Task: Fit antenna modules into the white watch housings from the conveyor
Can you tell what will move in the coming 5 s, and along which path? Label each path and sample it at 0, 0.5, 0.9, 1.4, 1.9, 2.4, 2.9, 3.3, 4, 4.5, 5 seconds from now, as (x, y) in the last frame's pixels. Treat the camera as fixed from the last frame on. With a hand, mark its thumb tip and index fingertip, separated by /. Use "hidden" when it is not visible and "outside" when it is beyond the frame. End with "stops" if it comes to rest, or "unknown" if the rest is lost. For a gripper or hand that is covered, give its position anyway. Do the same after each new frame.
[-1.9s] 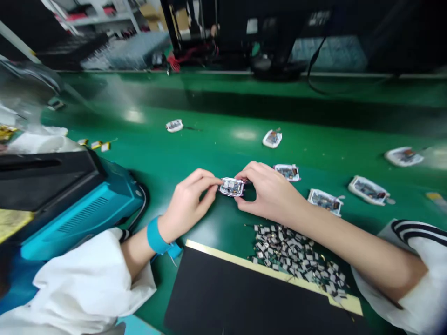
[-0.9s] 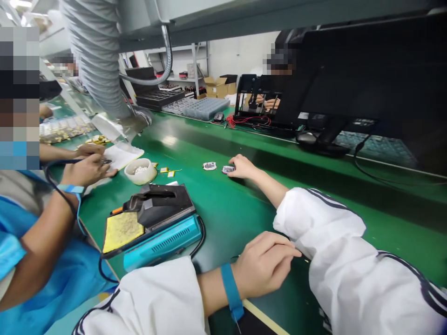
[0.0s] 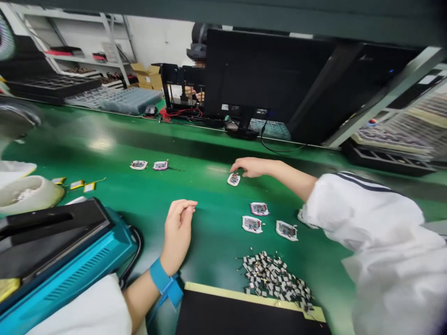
white watch housing: (234, 179) (226, 182) (237, 218) (226, 230) (225, 235) (224, 233) (223, 232) (223, 231) (222, 231) (226, 234) (232, 233)
small black pressing tool: hidden hidden hidden hidden hidden hidden (248, 229) (248, 229) (248, 229) (257, 225) (247, 232)
left hand: (193, 207)/(198, 205) (205, 212)/(204, 209) (220, 230)/(222, 226) (234, 234)/(235, 233) (235, 239)/(236, 236) (237, 240)/(237, 238) (236, 238)/(237, 237) (237, 239)/(236, 237) (236, 239)/(237, 238) (239, 239)/(237, 238) (233, 238)/(233, 240)
right hand: (242, 174)/(228, 172) (230, 195)/(230, 185) (242, 233)/(241, 219) (237, 236)/(229, 226) (240, 242)/(231, 226) (240, 241)/(234, 230) (239, 241)/(234, 229) (239, 242)/(234, 230) (239, 242)/(234, 229) (257, 228)/(246, 225) (244, 236)/(249, 234)

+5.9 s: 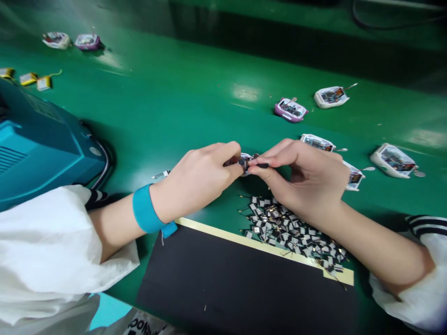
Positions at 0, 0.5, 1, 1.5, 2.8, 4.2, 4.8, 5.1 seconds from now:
white watch housing: (242, 164) (245, 163) (258, 170) (254, 164) (256, 159) (246, 164) (244, 165) (214, 89)
purple watch housing: (291, 110) (291, 110) (291, 110) (291, 110) (291, 110) (291, 110) (291, 110) (228, 89)
small black pressing tool: (260, 166) (263, 160) (315, 144) hidden hidden hidden hidden hidden
left hand: (240, 168)/(231, 174) (237, 167)/(236, 174) (227, 171)/(257, 136) (248, 176)/(269, 129) (252, 176)/(253, 128) (248, 178)/(242, 142) (249, 180)/(243, 143) (219, 106)/(199, 66)
right hand: (253, 168)/(264, 174) (252, 165)/(276, 175) (294, 148)/(297, 153) (263, 166)/(258, 167) (256, 147)/(252, 152) (242, 153)/(247, 156) (244, 156)/(239, 156) (236, 103)/(233, 89)

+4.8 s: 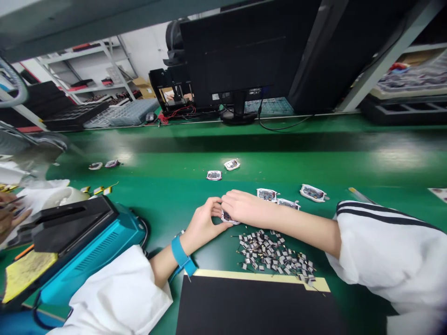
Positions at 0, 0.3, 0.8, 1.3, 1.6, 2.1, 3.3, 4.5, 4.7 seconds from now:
white watch housing: (228, 216) (205, 181) (186, 175) stops
purple watch housing: (214, 175) (212, 175) (214, 171) (235, 212) (236, 216) (232, 216) (234, 212) (242, 213) (242, 214)
left hand: (234, 224)/(225, 203) (209, 187)/(197, 174) (230, 226)/(241, 228) (239, 245)/(248, 244) (238, 242)/(243, 240) (229, 243)/(239, 243) (231, 218)/(233, 216) stops
right hand: (228, 211)/(226, 210) (217, 184)/(215, 177) (212, 175)/(217, 169) (238, 217)/(227, 204) (234, 212)/(226, 212) (236, 207)/(235, 202) (240, 222)/(234, 210) (238, 222)/(237, 213) (238, 222)/(238, 214)

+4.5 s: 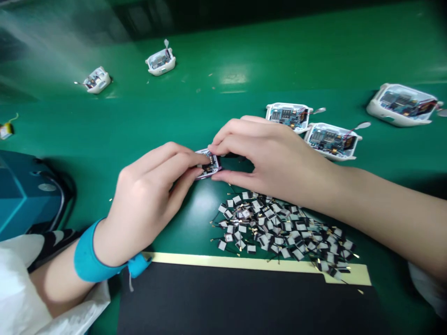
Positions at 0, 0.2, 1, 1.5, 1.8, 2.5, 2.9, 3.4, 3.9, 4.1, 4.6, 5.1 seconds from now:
purple watch housing: (207, 163) (207, 164) (207, 163) (207, 163) (207, 163) (208, 163) (208, 163) (203, 164) (199, 168) (198, 168) stops
small black pressing tool: hidden hidden hidden hidden hidden hidden hidden (256, 153) (215, 154) (214, 155) (212, 162) (211, 155)
left hand: (202, 172)/(213, 169) (199, 174)/(207, 168) (201, 176)/(207, 168) (203, 174)/(210, 167) (203, 176)/(209, 168) (203, 178)/(207, 167) (209, 175)/(201, 169) (205, 176)/(205, 175) (199, 173)/(203, 173) (198, 174)/(203, 175) (194, 174)/(201, 177) (196, 173)/(203, 181)
right hand: (214, 176)/(214, 159) (214, 175)/(217, 162) (213, 175)/(219, 160) (213, 174)/(218, 157) (213, 174)/(218, 156) (211, 175)/(219, 156) (222, 166)/(216, 152) (246, 158)/(241, 151) (205, 161)/(225, 166) (205, 160)/(224, 168) (204, 165)/(221, 176) (194, 163)/(224, 169)

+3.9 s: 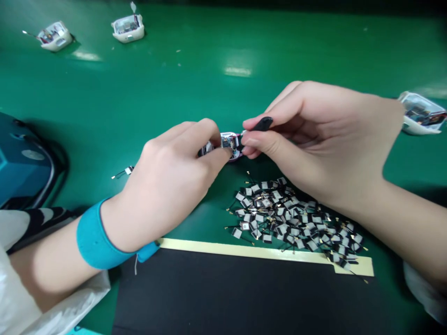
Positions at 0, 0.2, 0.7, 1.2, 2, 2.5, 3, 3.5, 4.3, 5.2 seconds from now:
small black pressing tool: (258, 129) (255, 131) (249, 140) (249, 132) hidden hidden hidden hidden hidden hidden
left hand: (226, 153)/(223, 156) (225, 154)/(223, 159) (220, 154)/(220, 161) (222, 153)/(223, 165) (214, 160)/(249, 76) (216, 158)/(211, 62) (214, 154)/(195, 63) (211, 143)/(177, 53) (218, 153)/(199, 100) (218, 157)/(203, 104)
right hand: (245, 137)/(264, 146) (245, 135)/(260, 148) (240, 142)/(255, 157) (228, 140)/(259, 150) (229, 149)/(229, 150) (223, 130)/(224, 140) (217, 109)/(196, 119) (187, 98)/(177, 107) (209, 124)/(213, 131) (198, 125)/(202, 131)

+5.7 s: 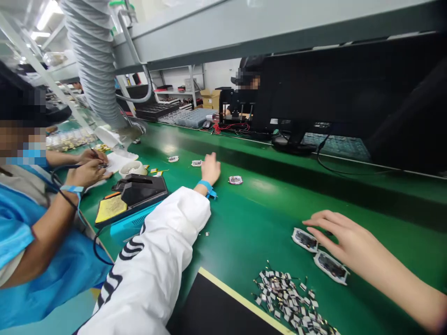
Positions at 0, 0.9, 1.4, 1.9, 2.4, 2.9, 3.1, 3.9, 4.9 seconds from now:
white watch housing: (197, 163) (252, 190) (252, 230) stops
left hand: (223, 164)/(219, 157) (251, 196)/(250, 189) outside (259, 297)/(262, 296) (251, 239)/(254, 239) (248, 229)/(249, 231) (248, 230)/(250, 235) (249, 235)/(253, 236) (250, 233)/(246, 233)
right hand: (309, 226)/(303, 224) (288, 272)/(280, 260) outside/(286, 268) (296, 269)/(291, 249) (255, 232)/(250, 225) (251, 238)/(248, 224) (252, 237)/(247, 226) (252, 236)/(252, 232) (252, 239)/(252, 230)

